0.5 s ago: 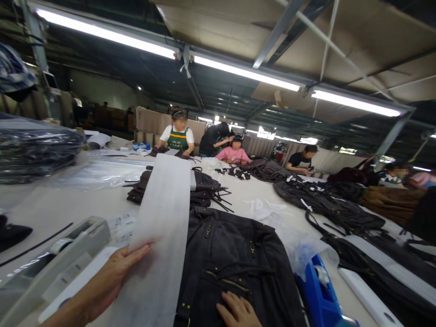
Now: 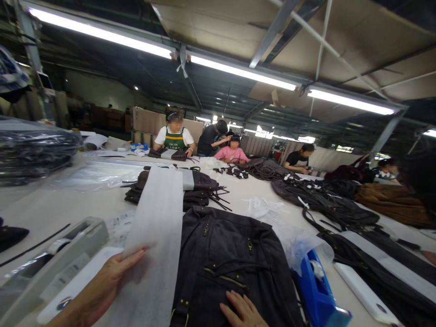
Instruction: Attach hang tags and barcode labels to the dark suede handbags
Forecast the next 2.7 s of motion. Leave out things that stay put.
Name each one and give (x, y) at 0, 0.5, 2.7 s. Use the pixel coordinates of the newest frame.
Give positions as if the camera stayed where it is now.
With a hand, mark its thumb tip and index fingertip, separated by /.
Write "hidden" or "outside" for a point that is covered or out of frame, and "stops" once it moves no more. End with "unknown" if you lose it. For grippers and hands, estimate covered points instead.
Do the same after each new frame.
dark suede handbag: (235, 275) hidden (234, 177)
white foam wrapping strip: (153, 254) (147, 255) (191, 285)
left hand: (149, 249)/(153, 246) (139, 249)/(143, 243) (208, 228)/(203, 221)

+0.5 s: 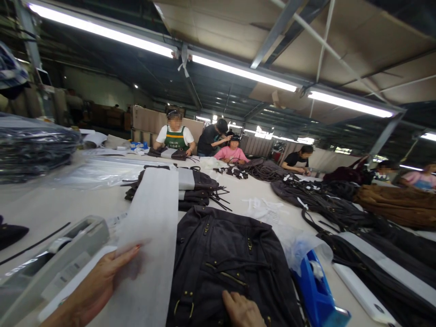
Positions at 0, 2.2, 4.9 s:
dark suede handbag: hidden (236, 177) (195, 274)
white foam wrapping strip: (150, 254) (192, 285) hidden
left hand: (142, 248)/(145, 242) (208, 228)/(203, 221) unknown

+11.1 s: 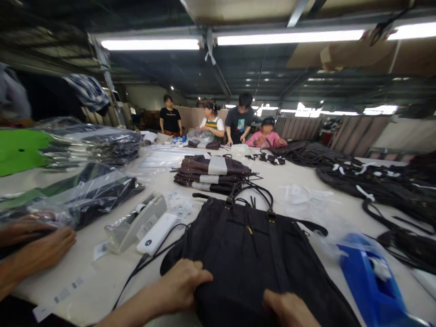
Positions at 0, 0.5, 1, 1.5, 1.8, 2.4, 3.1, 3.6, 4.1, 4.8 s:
dark suede handbag: (252, 268) (246, 247) (248, 246) (250, 248) (251, 248) (243, 241) (241, 240) (244, 246) (243, 238) (242, 244)
left hand: (197, 294)/(208, 283) (234, 275)/(232, 235) (238, 256)/(239, 237) (238, 257)/(243, 238) (221, 254)/(223, 232) (231, 257)/(232, 235) (237, 266)/(240, 245) (223, 269)/(225, 241) (212, 252)/(213, 251) (193, 240)/(189, 245)
right hand: (274, 321)/(274, 307) (274, 277)/(279, 264) (266, 265)/(265, 258) (237, 268)/(239, 246) unknown

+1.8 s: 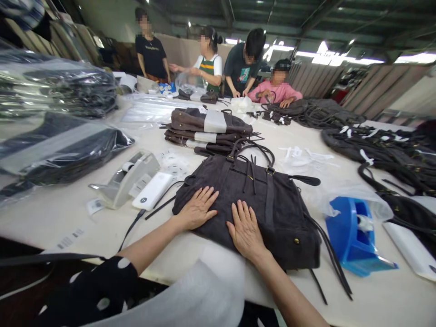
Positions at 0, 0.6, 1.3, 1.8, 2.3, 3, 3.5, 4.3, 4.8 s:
dark suede handbag: (247, 209) (240, 203) (238, 202) (240, 207) (240, 201) (239, 207) (244, 210) (240, 207) (240, 204)
left hand: (217, 213)/(219, 194) (226, 217)/(229, 198) (232, 224)/(236, 206) (218, 226)/(221, 202) (208, 212)/(209, 211) (188, 202)/(184, 206) (184, 208)/(194, 205) (193, 220)/(204, 211) (200, 216)/(211, 209)

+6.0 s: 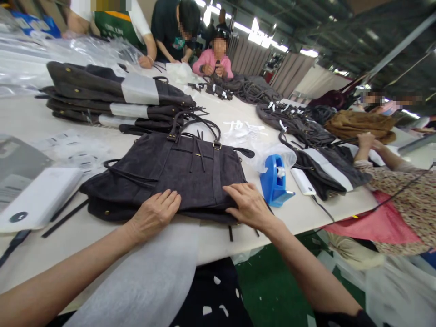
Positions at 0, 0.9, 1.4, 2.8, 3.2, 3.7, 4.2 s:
right hand: (226, 209)/(222, 192) (242, 216)/(237, 207) (240, 206)/(239, 209) (257, 212)/(255, 202) (248, 201)/(252, 204) (252, 209)/(253, 197) (238, 215)/(230, 210)

